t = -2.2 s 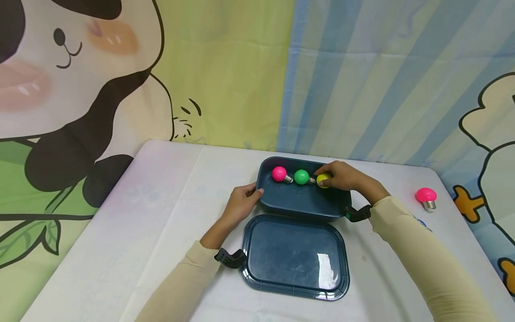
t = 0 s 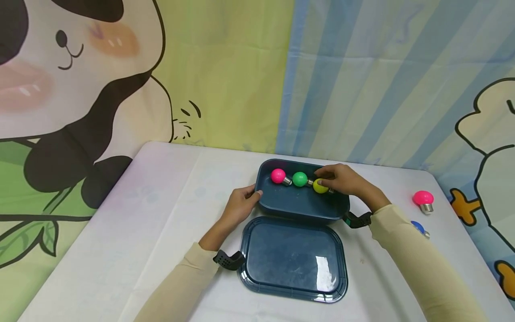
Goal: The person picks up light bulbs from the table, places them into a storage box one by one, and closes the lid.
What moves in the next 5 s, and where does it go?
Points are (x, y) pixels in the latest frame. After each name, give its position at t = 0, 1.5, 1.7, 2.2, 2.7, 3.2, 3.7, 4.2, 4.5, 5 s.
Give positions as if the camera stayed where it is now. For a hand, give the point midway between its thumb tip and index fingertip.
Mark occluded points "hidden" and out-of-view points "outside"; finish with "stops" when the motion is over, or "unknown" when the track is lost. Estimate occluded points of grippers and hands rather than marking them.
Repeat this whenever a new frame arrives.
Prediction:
right hand: (315, 178) (350, 177) (355, 182) (363, 191) (369, 199) (380, 208) (381, 212) stops

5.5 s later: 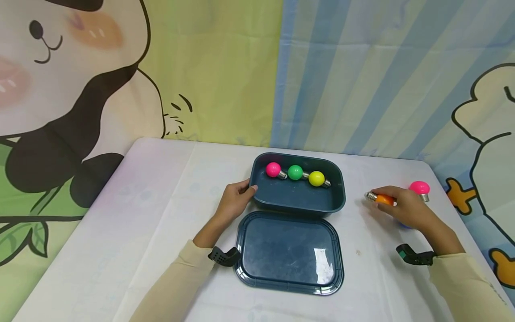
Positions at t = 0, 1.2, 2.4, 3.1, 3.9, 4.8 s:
orange light bulb: (383, 199) (366, 189) (347, 185) (341, 181) (338, 179) (327, 179)
right hand: (373, 200) (356, 187) (338, 185) (332, 182) (329, 178) (319, 177)

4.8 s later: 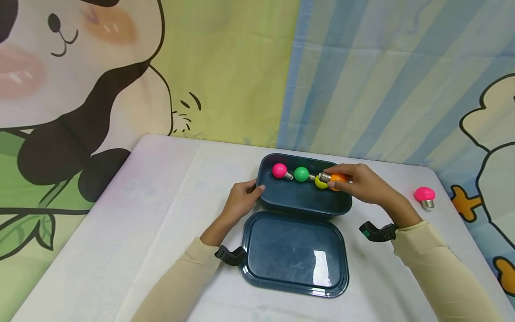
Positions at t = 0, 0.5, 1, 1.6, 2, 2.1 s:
orange light bulb: (336, 181) (327, 177) (325, 172) (311, 169) (306, 170) (304, 170)
right hand: (327, 179) (319, 176) (316, 173) (302, 170) (297, 171) (295, 171)

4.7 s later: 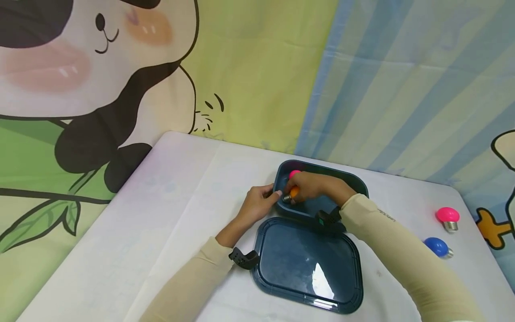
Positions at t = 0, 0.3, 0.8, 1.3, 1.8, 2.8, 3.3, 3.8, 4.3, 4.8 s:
orange light bulb: (293, 193) (292, 196) (294, 199) (295, 206) stops
right hand: (286, 200) (285, 201) (285, 197) (303, 188) (325, 188) (351, 192) (358, 193) (373, 197) (381, 204) (393, 213)

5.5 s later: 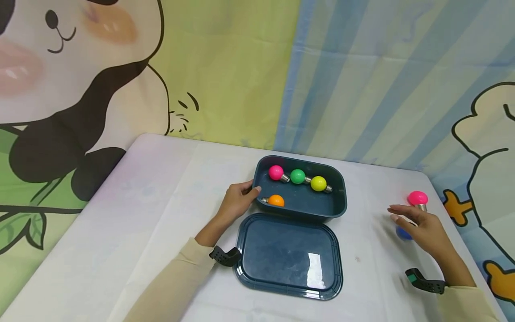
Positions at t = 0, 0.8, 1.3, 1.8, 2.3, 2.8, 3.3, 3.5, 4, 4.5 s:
blue light bulb: (405, 233) (415, 239) (404, 235) (404, 234) (404, 234) (400, 228) (397, 220) (399, 218) (397, 211) (391, 202)
right hand: (392, 213) (403, 233) (408, 238) (400, 234) (401, 236) (397, 228) (395, 221) (397, 220) (396, 211) (391, 202)

